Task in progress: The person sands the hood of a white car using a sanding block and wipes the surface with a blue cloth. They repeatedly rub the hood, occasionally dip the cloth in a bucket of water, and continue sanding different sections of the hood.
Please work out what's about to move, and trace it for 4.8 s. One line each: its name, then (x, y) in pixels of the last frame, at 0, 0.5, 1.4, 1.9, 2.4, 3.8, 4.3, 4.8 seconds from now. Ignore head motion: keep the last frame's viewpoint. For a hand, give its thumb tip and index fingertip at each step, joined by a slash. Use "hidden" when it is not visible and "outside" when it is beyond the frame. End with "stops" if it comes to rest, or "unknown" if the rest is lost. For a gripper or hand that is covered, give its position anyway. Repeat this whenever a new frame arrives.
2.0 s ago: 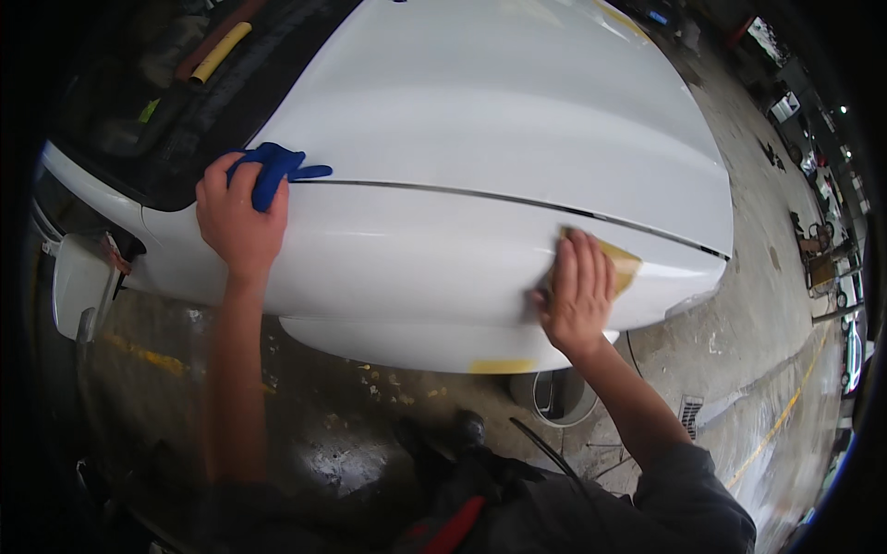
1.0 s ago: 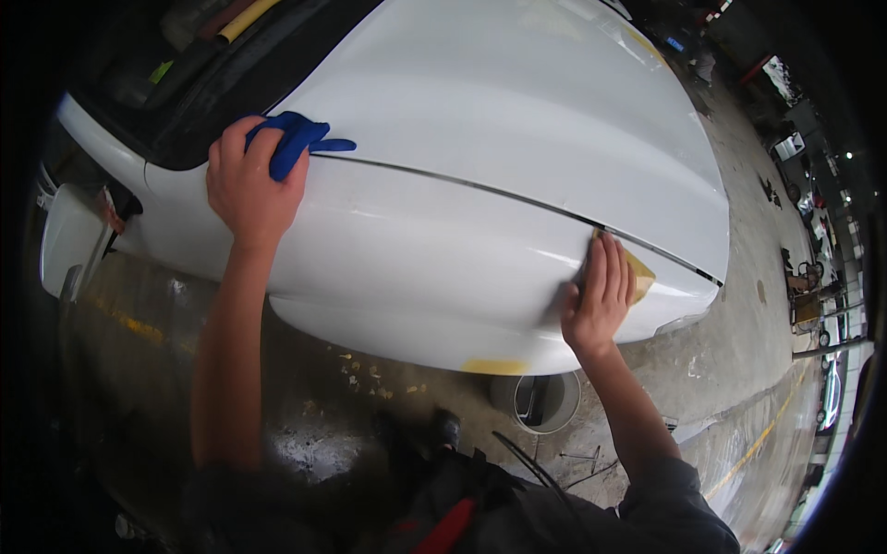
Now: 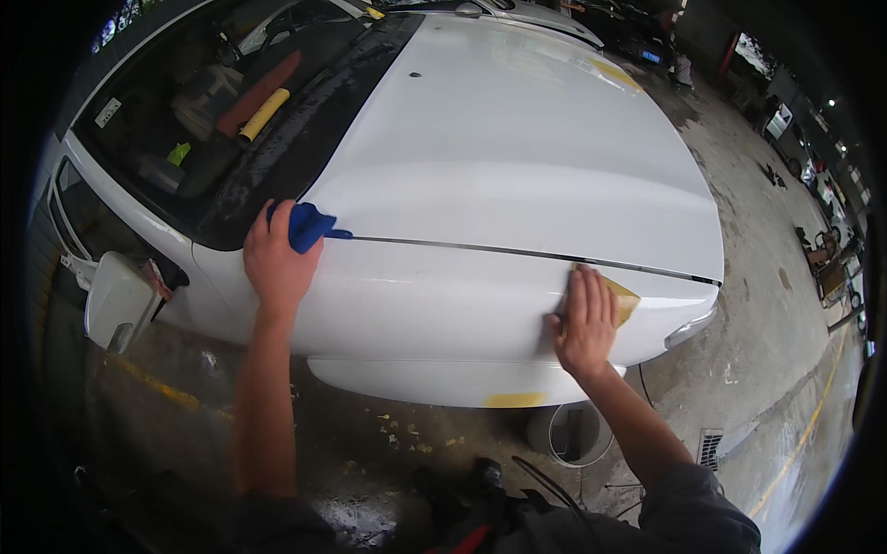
blue cloth: (310, 224) (530, 231) (273, 226) (272, 227) (272, 227) (260, 225) (272, 221) (278, 221)
dark yellow sandpaper sheet: (618, 301) (600, 305) (599, 303) (583, 301) (573, 297) (527, 292) (451, 283) (386, 272)
left hand: (316, 234)/(295, 204) (506, 237)/(506, 206) (274, 232)/(252, 206) (277, 238)/(254, 211) (273, 233)/(250, 208) (257, 229)/(240, 205) (272, 228)/(254, 203) (272, 234)/(260, 201)
right hand: (530, 312)/(552, 269) (520, 311)/(541, 271) (514, 319)/(535, 275) (500, 312)/(518, 267) (489, 315)/(504, 271) (474, 312)/(487, 267) (405, 309)/(404, 261) (343, 295)/(334, 252)

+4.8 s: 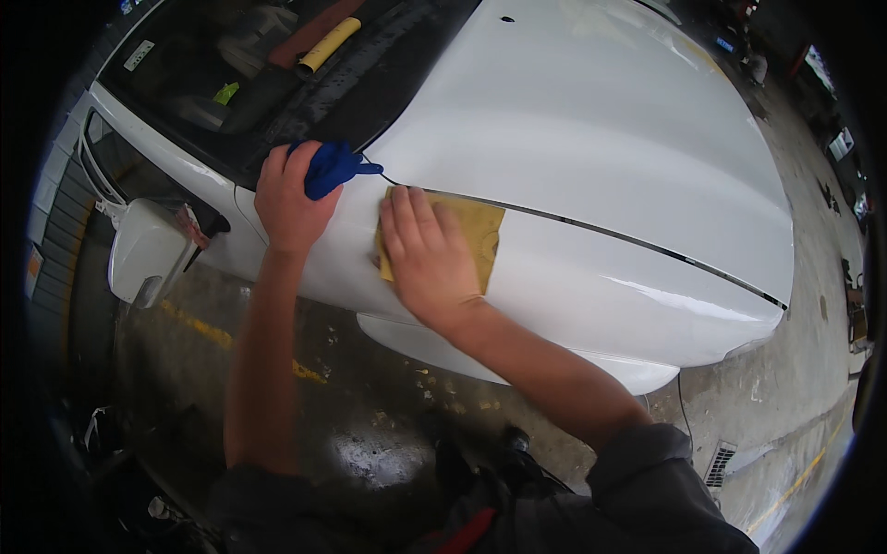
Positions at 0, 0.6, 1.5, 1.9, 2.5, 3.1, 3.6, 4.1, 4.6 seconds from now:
blue cloth: (333, 166) (309, 176) (300, 169) (320, 160) (371, 127) stops
dark yellow sandpaper sheet: (464, 235) (569, 261) (543, 254) (484, 237) (592, 270) (608, 410) (609, 416) stops
roll of yellow sandpaper sheets: (328, 46) (328, 46) (328, 46) (328, 46) (328, 46) (326, 40) (325, 8) (457, 229) (474, 268)
left hand: (324, 180)/(311, 142) (321, 191)/(299, 148) (303, 182)/(282, 147) (316, 179)/(297, 142) (502, 170)/(505, 95) (329, 75)/(328, 65) (313, 37)/(309, 21) (403, 255)/(402, 206) (434, 275)/(428, 235)
right hand: (409, 258)/(403, 207) (472, 267)/(479, 215) (462, 269)/(465, 221) (391, 249)/(396, 205) (661, 279)/(631, 255) (630, 418)/(629, 417) (567, 395)/(573, 390) (457, 256)/(453, 244) (474, 299)/(462, 283)

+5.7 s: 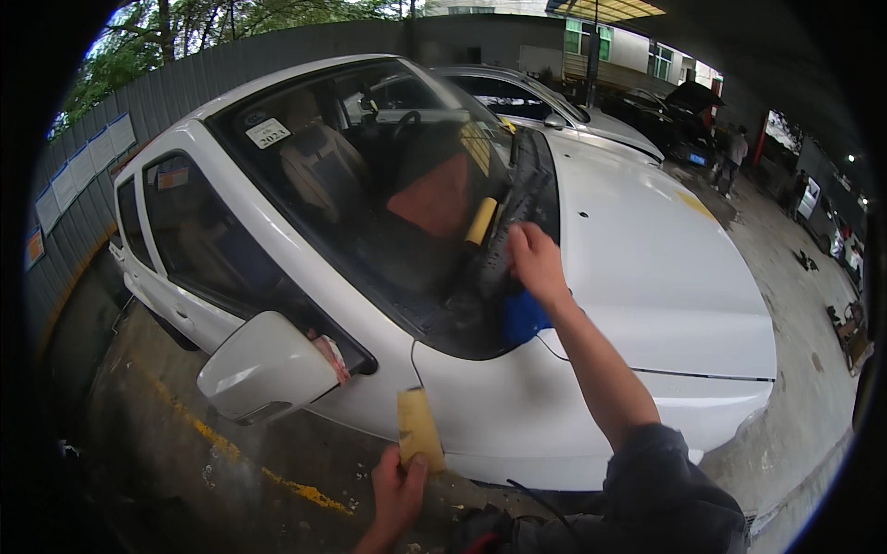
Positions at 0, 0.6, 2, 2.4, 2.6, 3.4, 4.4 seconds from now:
blue cloth: (524, 316) (501, 297) (618, 519) (722, 461) (731, 397) (485, 348) (591, 357)
light yellow sandpaper sheet: (419, 429) (698, 549) (639, 523) (683, 527) (763, 455) (694, 364) (689, 405)
left hand: (424, 457)/(420, 449) (558, 292)/(553, 276) (628, 514)/(630, 508) (723, 460)/(726, 450) (719, 405)/(724, 390) (461, 325)/(457, 310) (593, 374)/(591, 335)
right hand: (509, 237)/(504, 248) (716, 537)/(699, 540) (635, 521)/(636, 522) (687, 526)/(688, 524) (761, 453)/(768, 450) (702, 366)/(703, 360) (668, 415)/(673, 384)

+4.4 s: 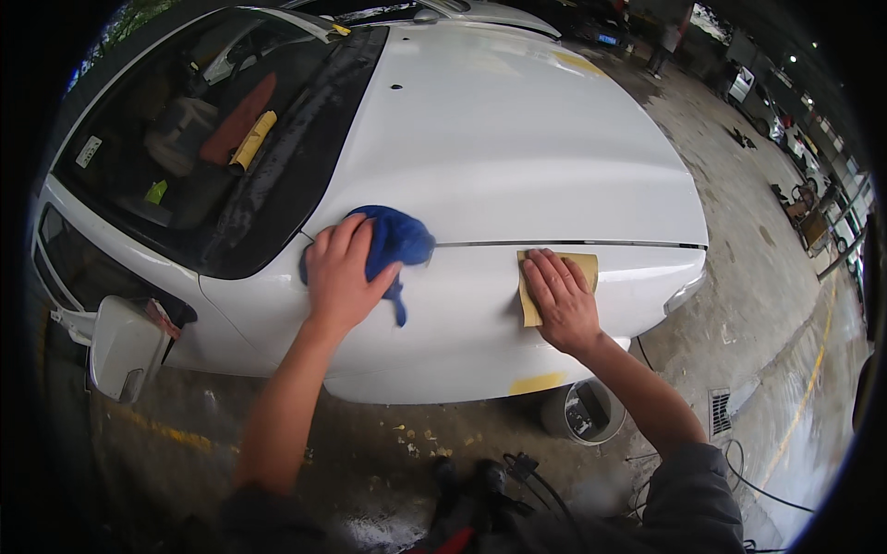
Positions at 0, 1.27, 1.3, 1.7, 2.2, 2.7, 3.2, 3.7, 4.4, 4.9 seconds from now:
blue cloth: (392, 242) (344, 222) (344, 221) (342, 223) (344, 220) (347, 220) (341, 222) (352, 220) (331, 225) (381, 254)
light yellow sandpaper sheet: (557, 284) (500, 277) (505, 274) (516, 276) (541, 287) (499, 278) (542, 279) (514, 282) (530, 281) (565, 282)
left hand: (396, 263)/(374, 216) (310, 229)/(307, 203) (309, 230)/(306, 205) (307, 232)/(305, 205) (313, 228)/(307, 203) (312, 230)/(308, 202) (309, 231)/(302, 206) (312, 229)/(306, 202) (299, 233)/(295, 201) (389, 284)/(386, 261)
right hand: (531, 301)/(522, 258) (463, 307)/(447, 256) (477, 307)/(462, 257) (482, 308)/(463, 259) (496, 309)/(489, 259) (459, 311)/(447, 257) (497, 308)/(486, 259) (472, 307)/(462, 253) (491, 311)/(484, 261) (516, 301)/(512, 256)

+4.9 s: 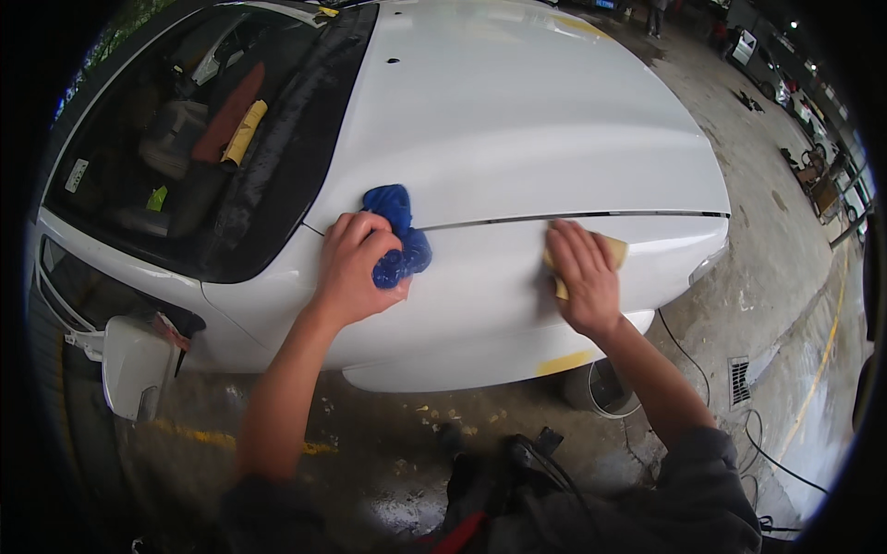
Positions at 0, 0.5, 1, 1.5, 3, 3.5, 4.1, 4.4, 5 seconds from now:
blue cloth: (398, 238) (269, 256) (255, 227) stops
light yellow sandpaper sheet: (596, 259) (526, 270) (415, 270) (428, 267) (470, 264) (434, 260) (455, 264) (509, 271) (445, 283)
left hand: (409, 270)/(404, 246) (284, 283)/(269, 269) (266, 249)/(248, 232) (263, 249)/(245, 231) (259, 254)/(241, 236) (262, 252)/(242, 234) (260, 252)/(241, 235) (258, 253)/(238, 237) (259, 246)/(240, 229)
right hand: (545, 280)/(539, 232) (481, 285)/(475, 233) (387, 287)/(366, 246) (400, 287)/(374, 244) (430, 283)/(408, 243) (406, 289)/(375, 248) (415, 294)/(390, 248) (459, 289)/(443, 249) (398, 303)/(389, 257)

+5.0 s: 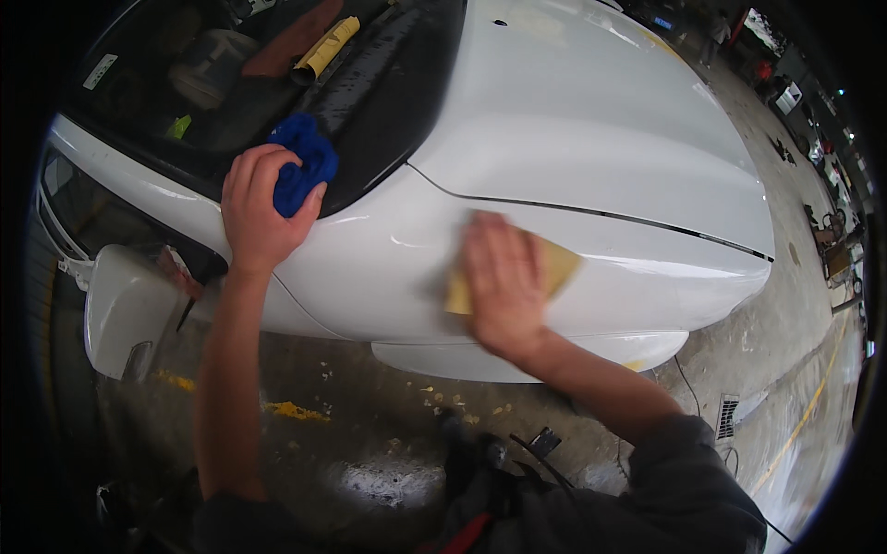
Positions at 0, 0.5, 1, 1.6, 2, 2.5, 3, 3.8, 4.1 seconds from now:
blue cloth: (304, 161) (300, 161) (298, 162) (305, 161) (315, 174) (328, 183) (362, 173) (280, 167) (279, 166)
light yellow sandpaper sheet: (534, 270) (577, 272) (592, 274) (478, 258) (483, 268) (478, 258) (467, 246) (508, 262) (478, 252)
left hand: (310, 188)/(291, 161) (304, 186)/(287, 161) (305, 189)/(288, 164) (312, 187)/(294, 162) (318, 211)/(304, 181) (339, 227)/(338, 183) (364, 202)/(360, 175) (286, 206)/(276, 177) (288, 204)/(278, 176)
right hand: (471, 284)/(477, 229) (502, 283)/(523, 225) (527, 285)/(536, 233) (427, 273)/(418, 217) (420, 279)/(429, 220) (417, 276)/(418, 218) (403, 261)/(409, 196) (440, 267)/(440, 211) (411, 258)/(412, 199)

